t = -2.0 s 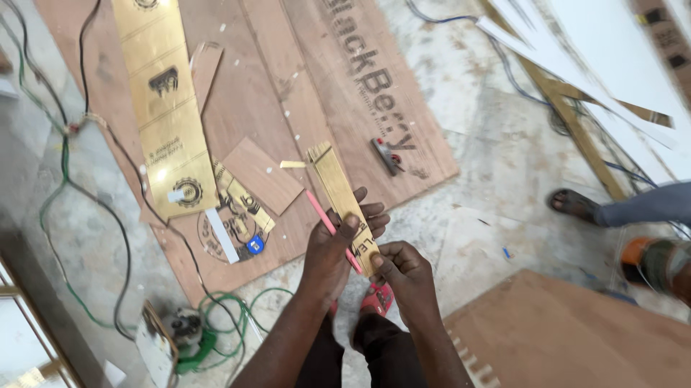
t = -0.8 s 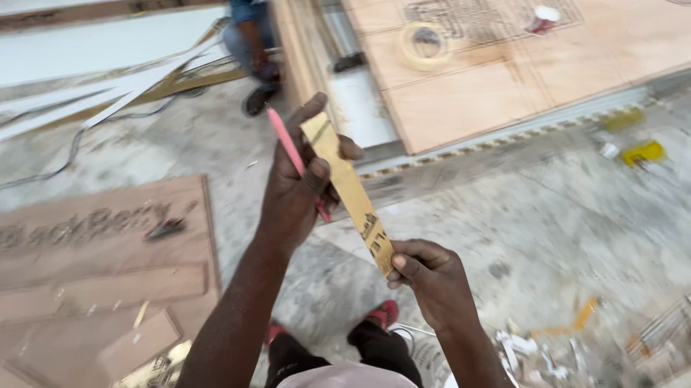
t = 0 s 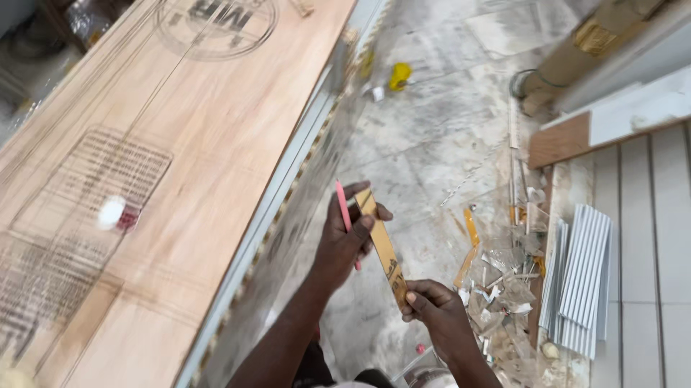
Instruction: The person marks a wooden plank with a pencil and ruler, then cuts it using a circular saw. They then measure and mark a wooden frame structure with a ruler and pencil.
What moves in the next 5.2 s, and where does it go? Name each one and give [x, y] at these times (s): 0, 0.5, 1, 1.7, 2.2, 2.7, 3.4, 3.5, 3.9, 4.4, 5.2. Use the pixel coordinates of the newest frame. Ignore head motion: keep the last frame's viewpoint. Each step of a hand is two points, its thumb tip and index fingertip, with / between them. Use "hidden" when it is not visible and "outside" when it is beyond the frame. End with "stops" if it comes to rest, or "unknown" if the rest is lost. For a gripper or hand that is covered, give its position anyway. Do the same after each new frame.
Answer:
pink pen: [348, 223] [455, 48] outside outside outside outside outside outside outside outside outside
gold laminate strip with black lettering: [383, 249] [466, 79] outside outside outside outside outside outside outside outside outside
large plywood board with printed logos: [184, 108] [184, 108] [184, 108] [184, 108] [184, 108] [184, 108] outside outside outside outside outside
left hand: [369, 212]/[367, 182] [475, 37]/[470, 25] outside outside outside outside outside outside outside outside outside
right hand: [411, 293]/[404, 284] [462, 131]/[467, 122] outside outside outside outside outside outside outside outside outside

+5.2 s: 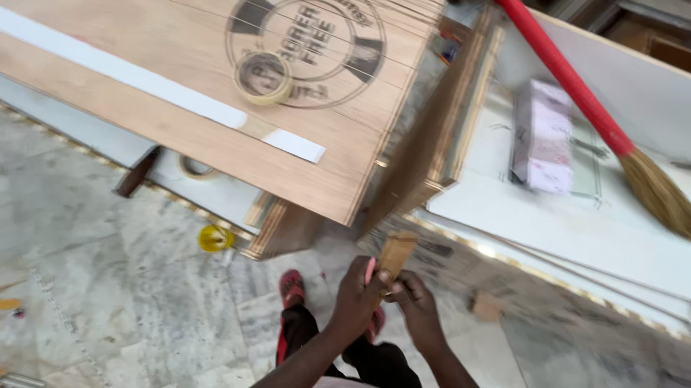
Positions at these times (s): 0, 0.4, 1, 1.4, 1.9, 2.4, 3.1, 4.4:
pink pen: [369, 274] [434, 255] [496, 188] [370, 227] [374, 199] [377, 199] [375, 207] [377, 211]
gold laminate strip with black lettering: [394, 262] [477, 242] [528, 205] [508, 202] [415, 200] [413, 197] [428, 191] [431, 186]
gold laminate strip with black gear logo: hidden [470, 226] [506, 214] [525, 222] stops
left hand: [384, 276]/[382, 268] [444, 259]/[435, 250] [489, 207]/[500, 172] [390, 221]/[384, 220] [393, 212]/[392, 204] [392, 209]/[391, 205] stops
right hand: [397, 283]/[391, 275] [469, 253]/[476, 248] [537, 229]/[543, 226] [469, 228]/[484, 219] [410, 210]/[419, 214] stops

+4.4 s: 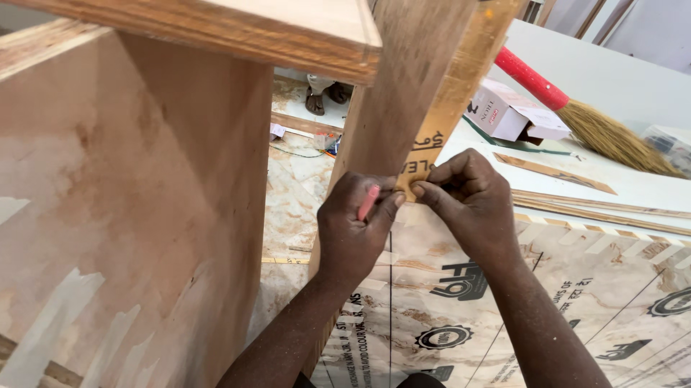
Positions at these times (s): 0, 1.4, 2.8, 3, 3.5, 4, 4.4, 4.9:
pink pen: [368, 204] [369, 203] [366, 207] [362, 203] [420, 226] [532, 157] [578, 91] [591, 112]
gold laminate strip with black lettering: [456, 92] [430, 101] [423, 94] [424, 92] [497, 97] outside outside [658, 112]
gold laminate strip with black gear logo: [555, 174] [555, 174] [555, 174] [555, 174] [555, 174] [555, 174] [618, 106] [631, 104]
left hand: [400, 195]/[390, 185] [399, 190]/[392, 177] [393, 191]/[387, 176] [393, 190]/[385, 178] [470, 215]/[462, 202] [522, 161]/[518, 157] [575, 122]/[561, 123] [609, 139]/[589, 131]
right hand: [418, 188]/[438, 182] [412, 190]/[430, 181] [406, 198]/[443, 125] [408, 197]/[447, 123] [472, 211]/[478, 185] outside [675, 214]/[670, 205] [618, 188]/[613, 177]

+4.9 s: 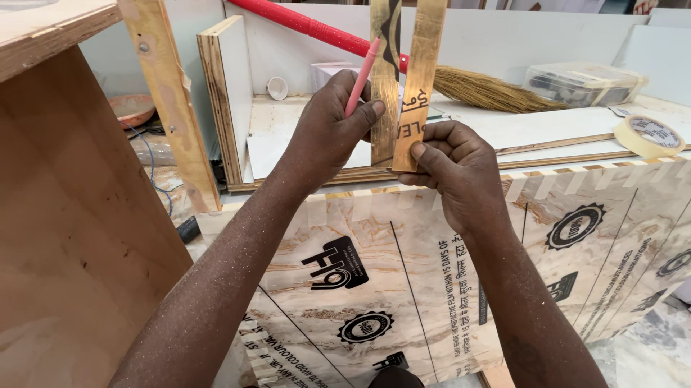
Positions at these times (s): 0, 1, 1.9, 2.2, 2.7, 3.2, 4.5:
pink pen: [361, 81] [359, 97] [355, 98] [353, 102] [348, 99] [348, 101] [350, 107]
gold laminate strip with black lettering: [422, 65] [421, 58] [415, 63] [411, 63] [408, 65] [410, 63] [411, 71]
left hand: [383, 102]/[374, 99] [379, 112]/[373, 102] [378, 116]/[374, 109] [374, 119]/[364, 115] [373, 115]/[369, 108] [372, 117]/[367, 110] [374, 122]/[369, 112]
right hand: [418, 144]/[417, 135] [417, 153]/[415, 141] [413, 152]/[413, 141] [416, 152]/[415, 140] [411, 155]/[411, 144] stops

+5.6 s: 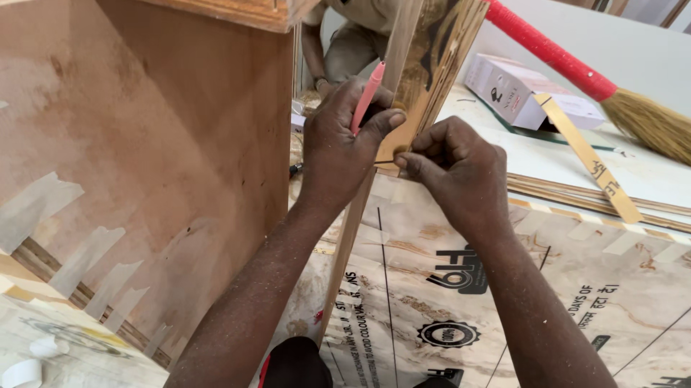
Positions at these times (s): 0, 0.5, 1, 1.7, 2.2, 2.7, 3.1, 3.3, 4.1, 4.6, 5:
pink pen: [366, 99] [369, 143] [365, 155] [372, 169] [365, 166] [371, 173] [368, 175] [365, 176] [370, 169] [387, 168] [389, 174]
gold laminate strip with black gear logo: [423, 65] [430, 71] [427, 60] [422, 62] [419, 63] [420, 56] [412, 61] [411, 61] [428, 50] [436, 55] [445, 42]
left hand: [402, 113]/[385, 104] [394, 147]/[379, 137] [390, 152]/[381, 135] [384, 162]/[387, 121] [381, 162]/[385, 117] [378, 167]/[385, 116] [372, 174]/[384, 116] [367, 174]/[381, 119] [361, 169]/[384, 115] [382, 171]/[390, 108] [380, 168]/[389, 111]
right hand: [403, 156]/[419, 150] [401, 165]/[420, 162] [399, 170]/[425, 140] [395, 176]/[434, 101] [403, 177]/[434, 98] [398, 179]/[434, 97] [391, 180]/[432, 99] [390, 182]/[431, 103] [397, 181]/[434, 100] [414, 168]/[440, 95] [411, 177]/[444, 101]

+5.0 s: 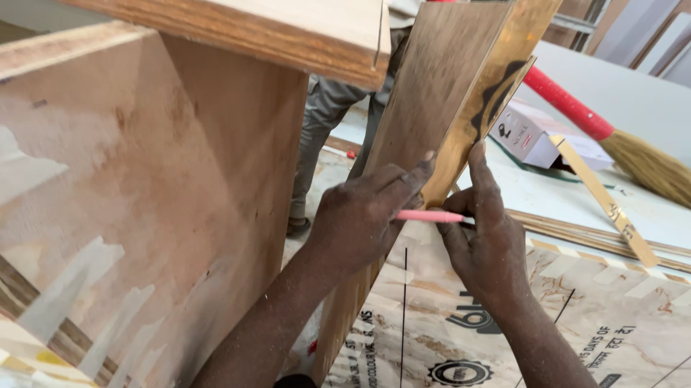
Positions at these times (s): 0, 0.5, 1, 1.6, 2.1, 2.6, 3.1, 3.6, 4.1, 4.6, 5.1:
pink pen: [428, 217] [432, 229] [437, 229] [404, 204] [396, 176] [409, 186] [417, 203] [424, 210] [429, 210] [412, 204] [400, 202]
gold laminate strip with black gear logo: [489, 92] [500, 109] [501, 115] [501, 105] [493, 107] [495, 105] [503, 110] [508, 112] [494, 109] [462, 109] [440, 96]
left hand: [415, 209]/[432, 155] [425, 221]/[433, 160] [420, 232]/[433, 161] [407, 214]/[431, 160] [420, 203]/[438, 150] [431, 195]/[444, 125] [437, 204]/[447, 137] [439, 216]/[446, 147] [426, 214]/[454, 132] [413, 219]/[443, 132] [408, 220]/[430, 123]
right hand: [441, 216]/[485, 147] [448, 221]/[493, 151] [448, 223]/[494, 153] [438, 217]/[492, 148] [434, 215]/[489, 145] [438, 219]/[498, 144] [444, 221]/[502, 149] [448, 224]/[504, 151] [438, 222]/[494, 144] [445, 214]/[489, 141] [450, 220]/[450, 196]

